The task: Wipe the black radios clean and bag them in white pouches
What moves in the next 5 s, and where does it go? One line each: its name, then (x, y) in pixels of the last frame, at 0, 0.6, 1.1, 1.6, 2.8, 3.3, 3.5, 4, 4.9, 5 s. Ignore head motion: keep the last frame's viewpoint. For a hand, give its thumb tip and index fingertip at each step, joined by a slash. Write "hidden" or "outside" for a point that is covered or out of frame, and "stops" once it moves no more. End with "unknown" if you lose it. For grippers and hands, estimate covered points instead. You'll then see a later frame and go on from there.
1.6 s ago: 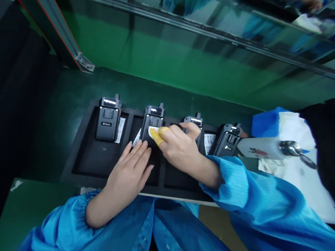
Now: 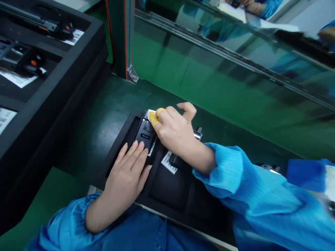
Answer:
black radio: (146, 132) (146, 132) (146, 132) (146, 132) (157, 122) (149, 121) stops
black radio: (178, 160) (178, 160) (178, 160) (178, 160) (178, 160) (178, 160) (178, 160) (190, 148) (205, 146) (195, 143)
black radio: (270, 169) (270, 169) (270, 169) (270, 169) (270, 169) (270, 169) (270, 169) (242, 178) (249, 173) (241, 169)
black radio: (272, 183) (272, 183) (272, 183) (272, 183) hidden (292, 191) (283, 185) (291, 193) stops
small white wipe: (151, 115) (167, 122) (152, 139) outside outside stops
left hand: (147, 164)/(148, 151) (147, 165)/(148, 151) (146, 164)/(148, 151) (151, 166)/(157, 146) (150, 126)/(147, 127) (135, 134)/(147, 129) (134, 141)/(139, 130) (192, 166)/(187, 135) (199, 144)/(204, 149) (184, 143)/(195, 147)
right hand: (159, 119)/(157, 128) (172, 127)/(168, 135) (159, 142)/(158, 148) outside/(319, 207) unknown

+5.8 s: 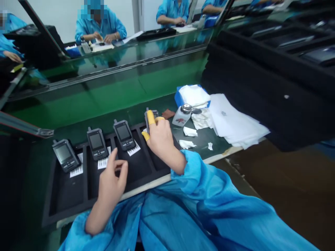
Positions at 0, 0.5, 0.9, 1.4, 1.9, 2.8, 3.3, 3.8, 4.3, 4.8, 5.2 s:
small white wipe: (187, 144) (187, 144) (183, 142) (145, 117) (150, 116) (156, 135) (123, 128) (116, 136) (115, 131) (131, 149) (97, 139)
left hand: (124, 162)/(115, 147) (150, 167)/(151, 157) (159, 163)/(160, 155) (165, 158)/(156, 143) (163, 156)/(157, 143) (162, 156)/(157, 143) (143, 163)/(136, 152) (143, 163)/(135, 151) (142, 163)/(134, 151) (134, 162)/(132, 152) (109, 170)/(106, 161)
right hand: (144, 132)/(147, 117) (158, 132)/(161, 112) (194, 145)/(188, 146) (148, 117)/(147, 122) (156, 117)/(152, 122) (164, 134)/(157, 139) (132, 125)/(126, 129) (123, 136)/(125, 138) (123, 132)/(126, 136) (140, 147)/(137, 151) (107, 133)/(105, 137)

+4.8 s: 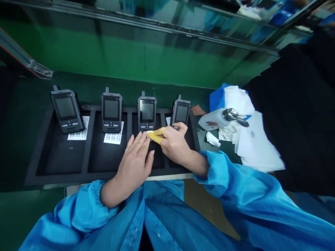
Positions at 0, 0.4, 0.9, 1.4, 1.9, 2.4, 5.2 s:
small white wipe: (150, 134) (121, 106) (107, 100) (119, 106) (94, 112) (74, 117) (206, 150)
left hand: (152, 151)/(151, 139) (120, 150)/(117, 137) (119, 149)/(116, 135) (119, 149)/(117, 135) (81, 149)/(83, 138) (83, 147)/(84, 134) (177, 158)/(165, 141)
right hand: (160, 135)/(152, 138) (129, 104)/(122, 108) (107, 108)/(112, 111) (117, 108)/(119, 112) (90, 114)/(93, 117) (66, 115)/(77, 119) (334, 119)/(313, 117)

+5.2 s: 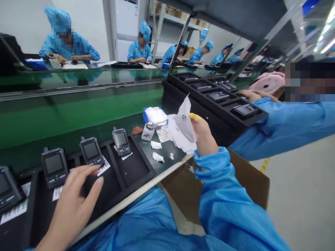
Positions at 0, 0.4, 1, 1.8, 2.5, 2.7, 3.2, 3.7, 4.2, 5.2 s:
black radio: (121, 142) (122, 142) (123, 143) (97, 130) (101, 134) (97, 135) (105, 138) (103, 141) (106, 146) hidden
white pouch: (184, 122) (110, 172) (79, 198) (79, 193) (77, 195) (79, 194) (80, 198) (83, 193) (83, 188) (132, 154)
left hand: (104, 175)/(102, 167) (102, 150)/(112, 151) (87, 164)/(85, 170) (87, 168)/(86, 171) (88, 166)/(85, 169) (91, 164)/(88, 167) (87, 165)/(89, 172) (93, 167)/(94, 172) (88, 152)/(101, 160) (116, 128)/(120, 132)
right hand: (185, 113)/(179, 115) (117, 163)/(113, 166) (112, 133)/(113, 133) (98, 102)/(101, 104) (102, 106)/(103, 107) (98, 106)/(100, 107) (106, 112)/(106, 113) (96, 116)/(97, 117) (87, 137)/(90, 136) (175, 130)/(176, 129)

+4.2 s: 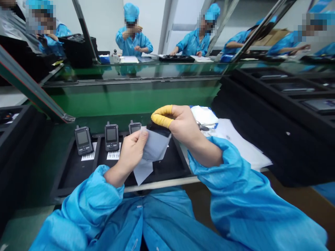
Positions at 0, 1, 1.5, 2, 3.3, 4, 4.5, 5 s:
black radio: (135, 129) (135, 129) (135, 129) hidden (135, 114) (146, 116) (141, 125) (142, 125)
white pouch: (151, 153) (172, 146) (161, 146) stops
white pouch: hidden (230, 142) (243, 137) (156, 143) (126, 162) (126, 164) (130, 164) (142, 164)
left hand: (151, 130)/(152, 141) (160, 119)/(164, 123) (161, 120)/(157, 113) (149, 128)/(150, 128) (130, 144)/(125, 145) (129, 144)/(126, 146) (130, 143)/(128, 146) (139, 151)/(137, 151)
right hand: (151, 117)/(151, 118) (225, 136)/(226, 136) (240, 120)/(242, 121) (154, 138)/(151, 145) (151, 89)/(152, 88) (159, 96)/(153, 94) (149, 103)/(146, 103) (143, 98)/(142, 104)

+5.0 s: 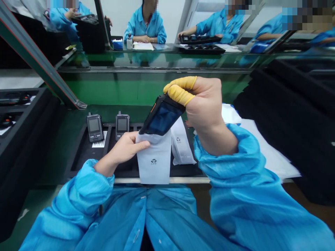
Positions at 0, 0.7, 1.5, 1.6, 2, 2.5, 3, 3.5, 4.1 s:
black radio: (122, 125) (122, 125) (122, 125) (122, 125) (122, 125) (122, 125) (123, 128) (126, 117) (135, 71)
black radio: (163, 116) (165, 126) hidden hidden hidden hidden hidden hidden hidden
white pouch: (154, 158) (155, 152) (149, 141) (148, 144) stops
white pouch: hidden hidden (255, 143) (251, 141) (264, 137) (145, 127) (97, 146) (98, 146) (116, 144)
left hand: (153, 144)/(150, 144) (156, 124)/(159, 131) (144, 110)/(147, 115) (148, 111)/(148, 117) (151, 107)/(147, 107) (152, 121)/(154, 121) (95, 131)/(99, 133) (104, 127)/(102, 131) (118, 118)/(113, 128)
right hand: (167, 85)/(165, 92) (159, 114)/(159, 115) (260, 123)/(266, 120) (247, 136)/(253, 136) (273, 130)/(273, 128) (154, 128)/(156, 128) (120, 113)/(120, 112) unknown

